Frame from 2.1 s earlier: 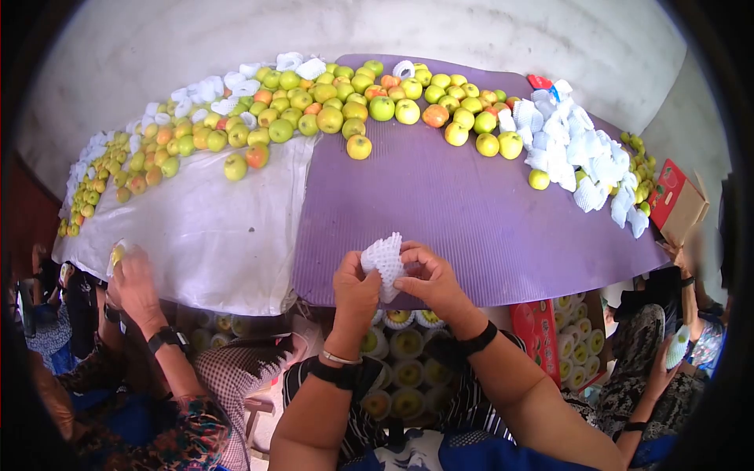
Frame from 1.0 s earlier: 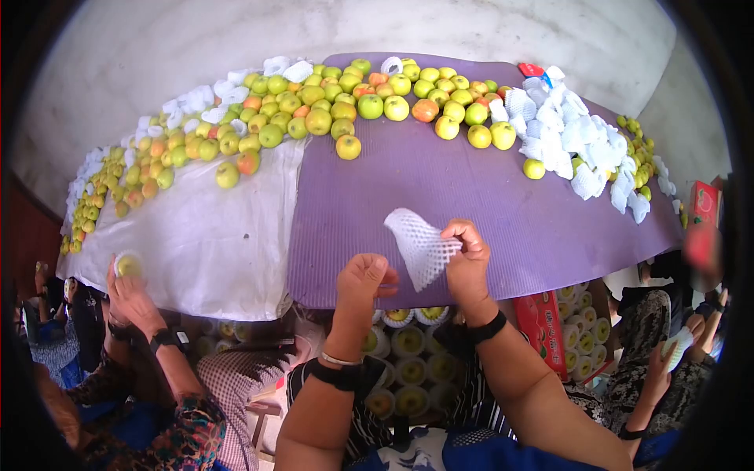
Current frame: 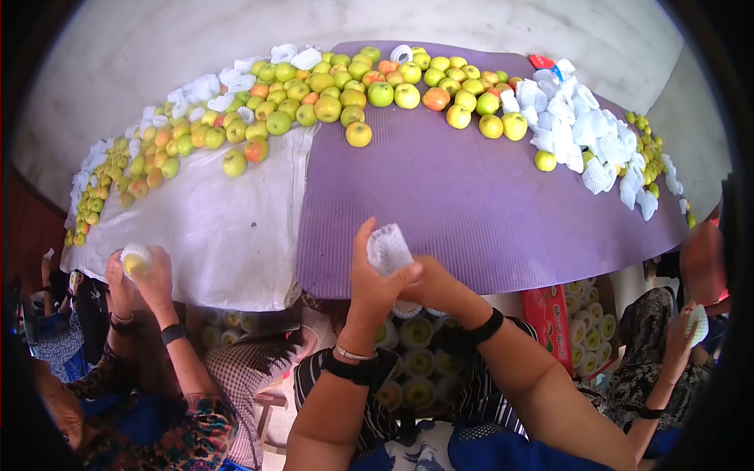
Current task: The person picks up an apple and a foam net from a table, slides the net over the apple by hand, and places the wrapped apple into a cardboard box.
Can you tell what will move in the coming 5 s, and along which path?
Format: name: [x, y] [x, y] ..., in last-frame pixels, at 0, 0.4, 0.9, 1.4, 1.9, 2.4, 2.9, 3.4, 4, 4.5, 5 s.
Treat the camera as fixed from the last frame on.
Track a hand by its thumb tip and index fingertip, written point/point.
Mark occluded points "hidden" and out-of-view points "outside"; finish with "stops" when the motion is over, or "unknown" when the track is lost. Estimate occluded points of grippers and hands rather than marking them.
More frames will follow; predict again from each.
white foam net: [390, 251] [389, 273] [422, 304] [404, 284] [393, 278] [411, 276] [366, 242] [347, 235] [353, 233] [344, 237] [365, 237]
green apple: [545, 160] [545, 160] [545, 160] [545, 160] [545, 160] [545, 160] [545, 160] [540, 162] [497, 182] [387, 248] [418, 243]
left hand: [399, 252]/[384, 225] [373, 251]/[385, 244] [490, 343]/[461, 357] [346, 271]/[385, 265] [376, 271]/[381, 254] [401, 270]/[403, 261] [336, 245]/[343, 238] [314, 240]/[322, 233] [324, 241]/[327, 239] [319, 243]/[322, 240] [348, 242]/[345, 241]
right hand: [390, 288]/[383, 274] [389, 294]/[381, 280] [388, 286]/[421, 299] [388, 286]/[402, 281] [398, 278]/[403, 272] [412, 273]/[419, 271] [503, 188]/[516, 174] [543, 161]/[550, 152] [501, 182]/[492, 170] [404, 253]/[387, 228] [410, 273]/[412, 225]

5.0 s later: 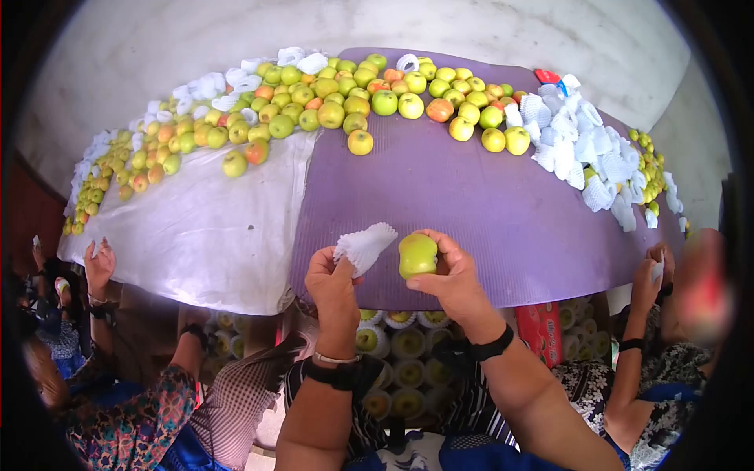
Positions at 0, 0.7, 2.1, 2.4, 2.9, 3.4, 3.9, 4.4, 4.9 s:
white foam net: [364, 247] [383, 248] [398, 242] [389, 243] [394, 242] [411, 257] [418, 261] [408, 263] [395, 255]
green apple: [417, 256] [415, 260] [402, 258] [388, 254] [384, 254] [402, 268] [408, 271] [404, 272] [400, 265]
left hand: [347, 252]/[344, 250] [384, 259]/[378, 255] [393, 265]/[379, 246] [378, 258]/[363, 243] [386, 261]/[372, 250] [401, 273]/[387, 254] [400, 273]/[387, 249] [408, 276]/[398, 255] [379, 274]/[379, 245]
right hand: [408, 286]/[411, 237] [419, 272]/[405, 244] [406, 278]/[411, 238] [409, 276]/[414, 238] [408, 272]/[405, 256] [438, 252]/[441, 244] [436, 261]/[436, 249] [425, 269]/[423, 256] [394, 293]/[391, 284]

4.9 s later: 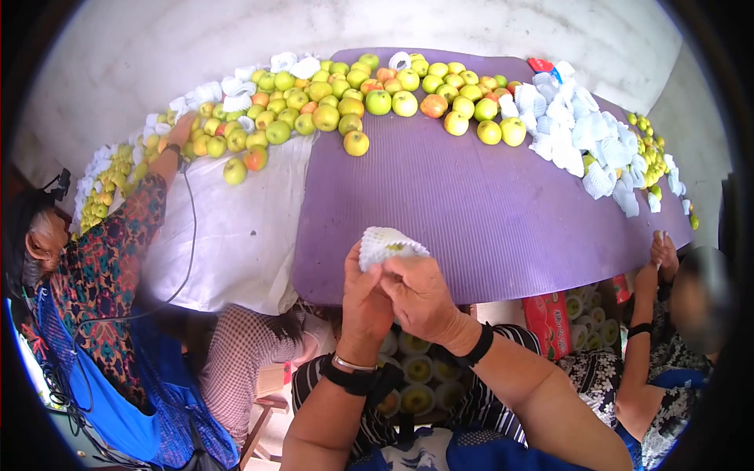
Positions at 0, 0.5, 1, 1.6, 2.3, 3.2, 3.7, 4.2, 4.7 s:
white foam net: [389, 247] [401, 259] [420, 277] [416, 261] [406, 249] [395, 264] [395, 266] [389, 278] [402, 321]
green apple: [391, 256] [400, 260] [423, 275] [415, 256] [407, 246] [393, 263] [395, 265] [396, 279] [408, 319]
left hand: [374, 267]/[374, 239] [381, 264]/[374, 238] [416, 290]/[410, 248] [404, 278]/[399, 242] [379, 262]/[392, 238] [379, 261]/[392, 246] [381, 261]/[395, 247] [397, 270]/[381, 256] [333, 264]/[352, 256]
right hand: [389, 285]/[385, 276] [419, 254]/[428, 229] [433, 234]/[423, 241] [441, 233]/[431, 237] [400, 280]/[419, 219] [393, 295]/[398, 232] [413, 259]/[398, 233] [389, 306]/[386, 243] [401, 340]/[401, 289]

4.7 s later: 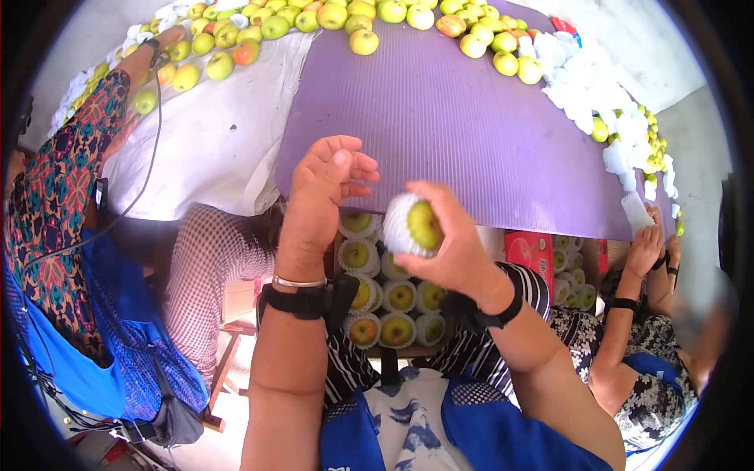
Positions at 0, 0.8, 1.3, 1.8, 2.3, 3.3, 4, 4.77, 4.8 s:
white foam net: [412, 227] [398, 257] [393, 259] [390, 256] [401, 257] stops
green apple: [419, 226] [399, 256] [394, 259] [390, 256] [401, 257] stops
white foam net: hidden hidden hidden hidden hidden [577, 103] [413, 155] [420, 147] [420, 148]
left hand: [337, 148]/[358, 145] [326, 177]/[343, 181] [350, 189]/[358, 191] [352, 181]/[357, 182] [360, 161]/[367, 169] [408, 155]/[409, 162] [395, 160]/[394, 134] [411, 173]/[400, 157] [409, 174]/[397, 161]
right hand: [405, 252]/[415, 188] [384, 265]/[413, 236] [381, 275]/[413, 235] [388, 268]/[407, 233] [480, 208]/[484, 195] [569, 106]/[570, 103] [431, 155]/[428, 147] [443, 154]/[452, 147] [444, 154]/[453, 147]

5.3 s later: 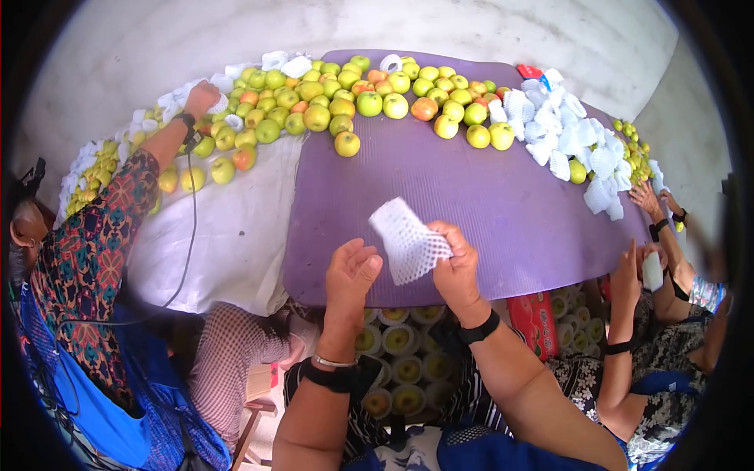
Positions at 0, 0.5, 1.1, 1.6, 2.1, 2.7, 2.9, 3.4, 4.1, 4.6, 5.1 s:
white foam net: [408, 240] [370, 266] [375, 261] [375, 284] [373, 287] [388, 303] [391, 289] [390, 286] [388, 282] [367, 261] [359, 257]
left hand: [372, 252]/[365, 243] [358, 253]/[359, 240] [385, 262]/[366, 233] [390, 277]/[384, 260] [353, 256]/[366, 259] [328, 304]/[363, 330] [364, 307]/[384, 334] [343, 295]/[369, 327] [373, 280]/[369, 252] [338, 263]/[333, 259] [329, 258]/[328, 254]
right hand: [440, 253]/[430, 228] [414, 275]/[404, 226] [380, 313]/[367, 291] [377, 320]/[365, 305] [376, 307]/[375, 290] [373, 293]/[390, 294] [372, 295]/[386, 293] [374, 290]/[391, 293] [390, 284]/[401, 283] [395, 278]/[404, 242] [499, 162]/[496, 154]

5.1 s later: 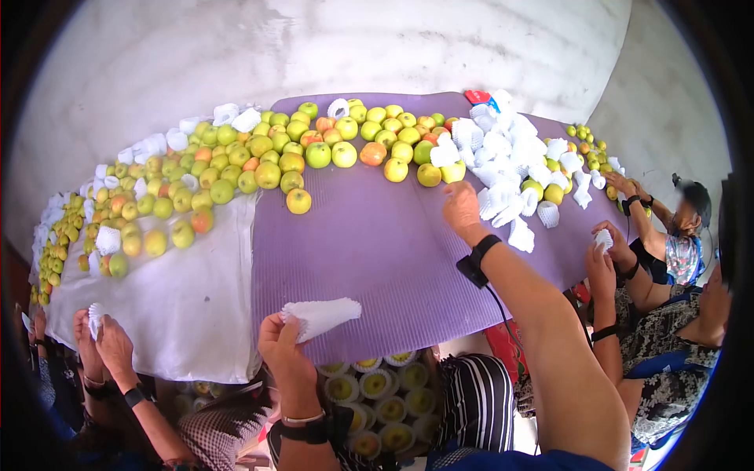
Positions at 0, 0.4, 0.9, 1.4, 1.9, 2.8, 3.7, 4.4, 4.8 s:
white foam net: [319, 317] [323, 312] [326, 316] [289, 312] [285, 312] [300, 306] [335, 292] [334, 293] [339, 287]
yellow-green apple: [452, 170] [452, 170] [451, 173] [444, 201] [333, 319] [344, 323] [359, 308] [353, 310] [348, 306]
left hand: [290, 320]/[289, 317] [294, 316]/[292, 313] [297, 320]/[294, 318] [263, 317]/[263, 319] [275, 317]/[266, 319] [320, 320]/[313, 312] [341, 324]/[341, 324] [341, 328]/[339, 325] [349, 324]/[327, 307]
right hand: [450, 198]/[447, 190] [458, 176]/[467, 150] [446, 184]/[462, 165] [463, 201]/[451, 190] [382, 322]/[343, 289] [375, 321]/[339, 301] [352, 329]/[361, 284] [347, 331]/[360, 284] [355, 313]/[364, 283]

